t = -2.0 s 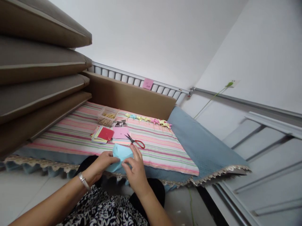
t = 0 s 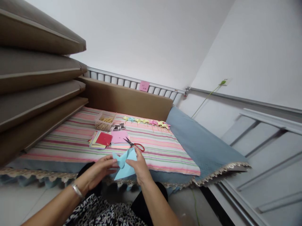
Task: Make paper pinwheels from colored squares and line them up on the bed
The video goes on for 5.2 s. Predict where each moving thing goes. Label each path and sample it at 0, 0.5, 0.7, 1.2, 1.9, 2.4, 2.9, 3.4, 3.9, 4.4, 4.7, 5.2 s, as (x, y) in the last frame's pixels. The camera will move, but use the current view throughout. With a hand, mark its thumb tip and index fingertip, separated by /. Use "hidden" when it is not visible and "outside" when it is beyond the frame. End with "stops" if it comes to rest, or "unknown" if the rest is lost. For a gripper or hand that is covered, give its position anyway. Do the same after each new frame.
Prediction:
light blue paper pinwheel: (125, 164) (122, 161) (122, 162) (116, 161) (116, 163) (118, 163) (119, 167) (120, 168) (121, 173) (123, 175) (123, 168) (120, 164)
left hand: (119, 158)/(121, 157) (123, 159)/(124, 160) (122, 159)/(122, 160) (116, 158)/(116, 159) (118, 160)/(117, 160) (120, 162)/(119, 162) (122, 166)/(121, 166) (123, 167)/(123, 168) (120, 174)/(121, 174) (121, 173)/(121, 168) (122, 164)/(124, 160) (121, 163)/(122, 163)
right hand: (126, 160)/(132, 146) (124, 159)/(130, 148) (125, 158)/(129, 148) (127, 175)/(120, 167) (128, 169)/(121, 167) (124, 171)/(121, 172) (124, 167)/(123, 169) (125, 168)/(124, 168) (126, 171)/(126, 152) (126, 174)/(125, 153) (126, 165)/(132, 148) (123, 162)/(129, 149)

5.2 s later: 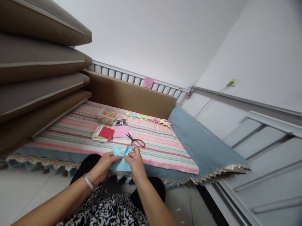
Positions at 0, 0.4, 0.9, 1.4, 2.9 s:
right hand: (124, 155)/(131, 143) (124, 162)/(128, 148) (128, 164)/(122, 156) (124, 161)/(123, 161) (129, 158)/(130, 153)

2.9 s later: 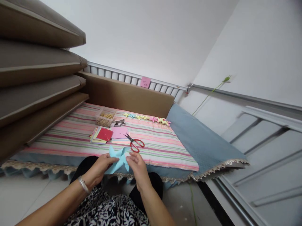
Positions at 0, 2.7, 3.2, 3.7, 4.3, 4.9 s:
light blue paper pinwheel: (119, 159) hidden hidden (94, 148) (105, 150) (108, 152)
right hand: (127, 159)/(128, 154) (128, 145)/(127, 146) (122, 146)/(123, 145) (122, 141)/(121, 143) (109, 152)/(106, 151) (113, 153)/(111, 153)

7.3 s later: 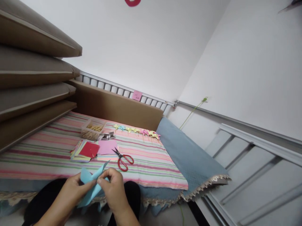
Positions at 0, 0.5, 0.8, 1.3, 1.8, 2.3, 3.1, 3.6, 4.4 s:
light blue paper pinwheel: (93, 183) (93, 183) (93, 183) (94, 179) (95, 180) (94, 180) (93, 180) (94, 178) (94, 156)
left hand: (97, 179)/(95, 178) (97, 180)/(96, 180) (97, 181)/(97, 179) (98, 176)/(99, 174) (98, 179)/(100, 176) (96, 179)/(98, 175) (96, 179)/(98, 175) (97, 176)/(97, 178) (95, 152)/(92, 156)
right hand: (100, 181)/(100, 180) (99, 180)/(99, 181) (99, 180)/(99, 181) (99, 178)/(99, 179) (100, 179)/(100, 179) (98, 180)/(98, 180) (98, 179)/(98, 179) (100, 179)/(98, 174) (102, 163)/(103, 163)

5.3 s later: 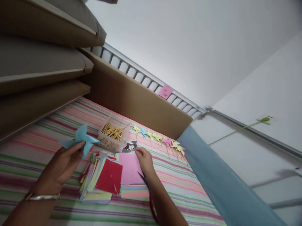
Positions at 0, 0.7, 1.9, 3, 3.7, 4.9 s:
light blue paper pinwheel: (83, 141) (81, 141) (101, 201) hidden hidden hidden
left hand: (85, 144)/(84, 140) (84, 145)/(82, 141) (107, 200)/(107, 192) unknown
right hand: (137, 152)/(134, 150) (111, 133)/(112, 130) outside unknown

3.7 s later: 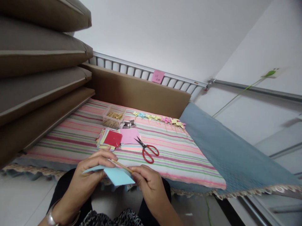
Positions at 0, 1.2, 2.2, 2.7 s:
light blue paper pinwheel: (112, 173) (110, 175) (109, 173) (113, 165)
left hand: (113, 166)/(114, 170) (111, 168)/(111, 171) (109, 169)/(108, 171) (113, 163)/(108, 158)

